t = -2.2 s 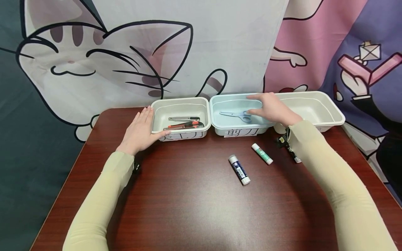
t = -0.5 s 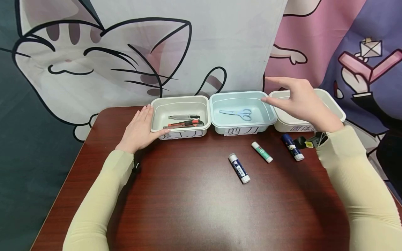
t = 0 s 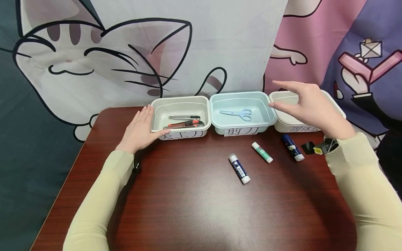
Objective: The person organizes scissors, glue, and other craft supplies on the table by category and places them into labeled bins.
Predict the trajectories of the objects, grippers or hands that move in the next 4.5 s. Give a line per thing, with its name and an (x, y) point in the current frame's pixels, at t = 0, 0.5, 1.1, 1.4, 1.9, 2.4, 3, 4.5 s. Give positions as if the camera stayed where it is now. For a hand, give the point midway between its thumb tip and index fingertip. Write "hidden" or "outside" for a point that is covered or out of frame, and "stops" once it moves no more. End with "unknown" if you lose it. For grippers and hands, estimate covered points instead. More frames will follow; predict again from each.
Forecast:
right hand: (273, 93) (270, 106) (262, 125) (258, 133) (247, 143) (240, 152) (233, 161) (234, 160)

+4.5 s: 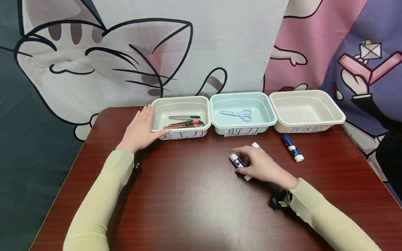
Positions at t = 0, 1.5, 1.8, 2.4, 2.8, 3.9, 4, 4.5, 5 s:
navy glue stick with white cap: (241, 166) (257, 149) (262, 145) (274, 135) (282, 130) (295, 106) (295, 104) (303, 116) (303, 116)
right hand: (234, 160) (251, 143) (257, 138) (269, 128) (278, 123) (293, 97) (292, 96) (294, 99) (299, 96)

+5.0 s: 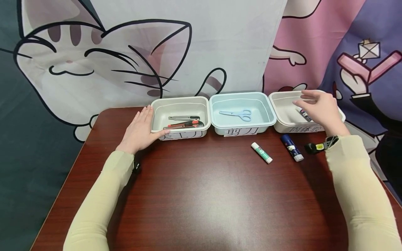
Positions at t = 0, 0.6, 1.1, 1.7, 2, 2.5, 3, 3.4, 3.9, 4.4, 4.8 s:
right hand: (298, 96) (299, 93) (291, 100) (270, 118) (264, 126) (262, 135) (262, 143) (260, 149) (259, 150) stops

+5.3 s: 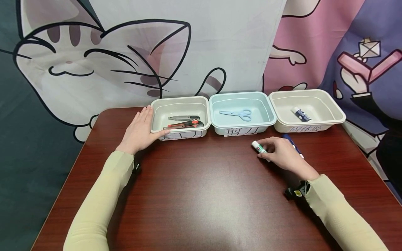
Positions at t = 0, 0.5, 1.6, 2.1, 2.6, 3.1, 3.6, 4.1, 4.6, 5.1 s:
green and white glue stick: (262, 151) (264, 148) (267, 143) (274, 136) (288, 125) (301, 113) (302, 109) (301, 106) (301, 106) (290, 116)
right hand: (258, 150) (260, 147) (263, 141) (271, 134) (285, 124) (300, 111) (302, 106) (300, 104) stops

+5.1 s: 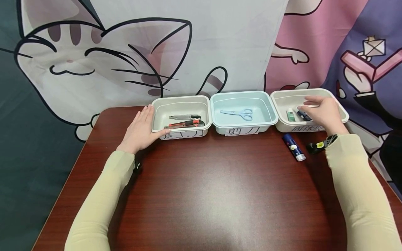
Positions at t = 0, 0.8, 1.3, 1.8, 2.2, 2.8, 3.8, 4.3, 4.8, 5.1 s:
right hand: (302, 102) (305, 100) (307, 100) (306, 105) (302, 109) (301, 114) (297, 125) (294, 133) (289, 139) (288, 141)

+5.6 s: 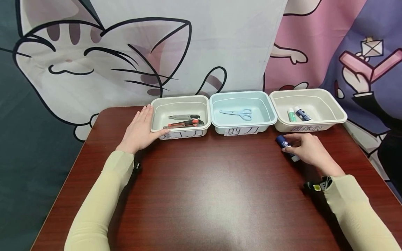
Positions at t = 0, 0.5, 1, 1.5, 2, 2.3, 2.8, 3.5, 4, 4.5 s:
navy glue stick with blue cap: (288, 149) (287, 149) (289, 146) (289, 145) (286, 143) (286, 141) (283, 138) (285, 136) (292, 131) (297, 121)
right hand: (284, 144) (283, 144) (285, 141) (284, 140) (282, 138) (282, 135) (279, 133) (282, 131) (289, 125) (294, 115)

